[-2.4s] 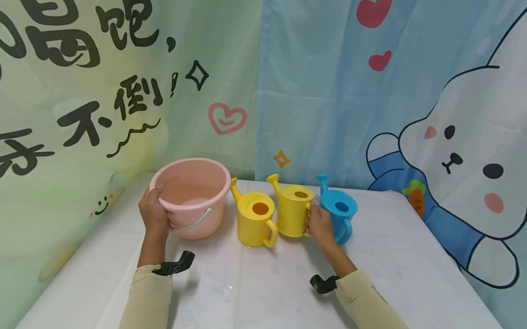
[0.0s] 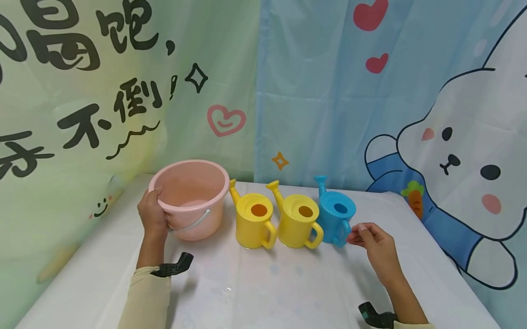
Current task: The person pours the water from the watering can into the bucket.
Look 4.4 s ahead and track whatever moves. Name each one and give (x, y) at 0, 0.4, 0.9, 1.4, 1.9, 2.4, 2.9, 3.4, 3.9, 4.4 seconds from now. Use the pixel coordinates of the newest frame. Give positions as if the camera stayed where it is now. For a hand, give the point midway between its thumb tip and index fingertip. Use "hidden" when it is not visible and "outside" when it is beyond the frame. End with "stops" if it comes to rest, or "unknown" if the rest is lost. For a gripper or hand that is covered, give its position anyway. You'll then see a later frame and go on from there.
blue watering can: (335, 217) (335, 217) (336, 217) (336, 218) (338, 223) (345, 223) (347, 214) (344, 198) (325, 190) (307, 190)
right hand: (359, 224) (362, 222) (349, 225) (346, 226) (359, 229) (368, 227) (375, 218) (376, 203) (363, 190) (344, 184)

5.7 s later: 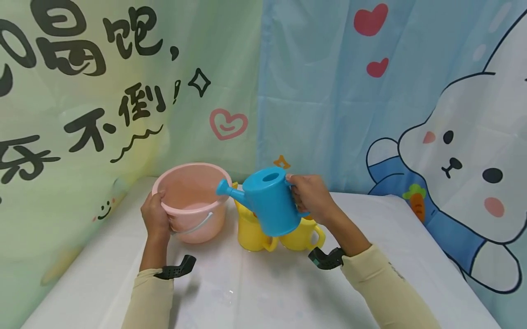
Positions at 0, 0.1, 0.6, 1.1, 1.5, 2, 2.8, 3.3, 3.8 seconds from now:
blue watering can: (273, 201) (270, 202) (262, 202) (259, 201) (257, 199) (255, 198) (254, 193) stops
right hand: (299, 185) (296, 185) (287, 183) (282, 181) (276, 178) (273, 175) (266, 169) (265, 165) (260, 165)

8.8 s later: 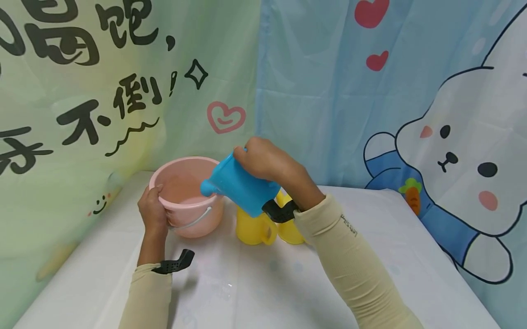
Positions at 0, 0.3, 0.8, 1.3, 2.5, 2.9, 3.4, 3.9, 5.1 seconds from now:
blue watering can: (245, 186) (245, 185) (246, 185) (245, 185) (249, 187) (250, 187) (251, 189) (251, 190) (253, 194)
right hand: (252, 157) (251, 157) (252, 157) (251, 157) (256, 162) (262, 162) (264, 164) (267, 168) (272, 177)

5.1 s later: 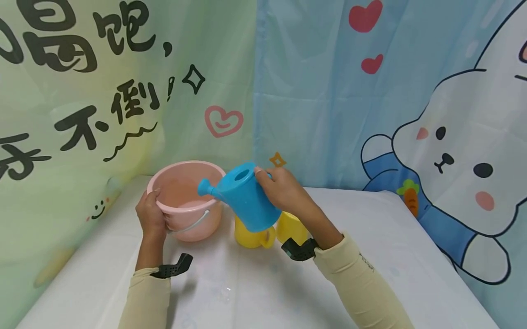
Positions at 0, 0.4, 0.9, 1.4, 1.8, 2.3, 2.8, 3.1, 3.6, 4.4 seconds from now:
blue watering can: (249, 197) (248, 192) (272, 187) (300, 186) (321, 186) (338, 191) (344, 197) (342, 205) (341, 213) (342, 216)
right hand: (268, 180) (275, 180) (304, 183) (332, 186) (350, 190) (364, 198) (367, 204) (365, 210) (363, 215) (363, 221)

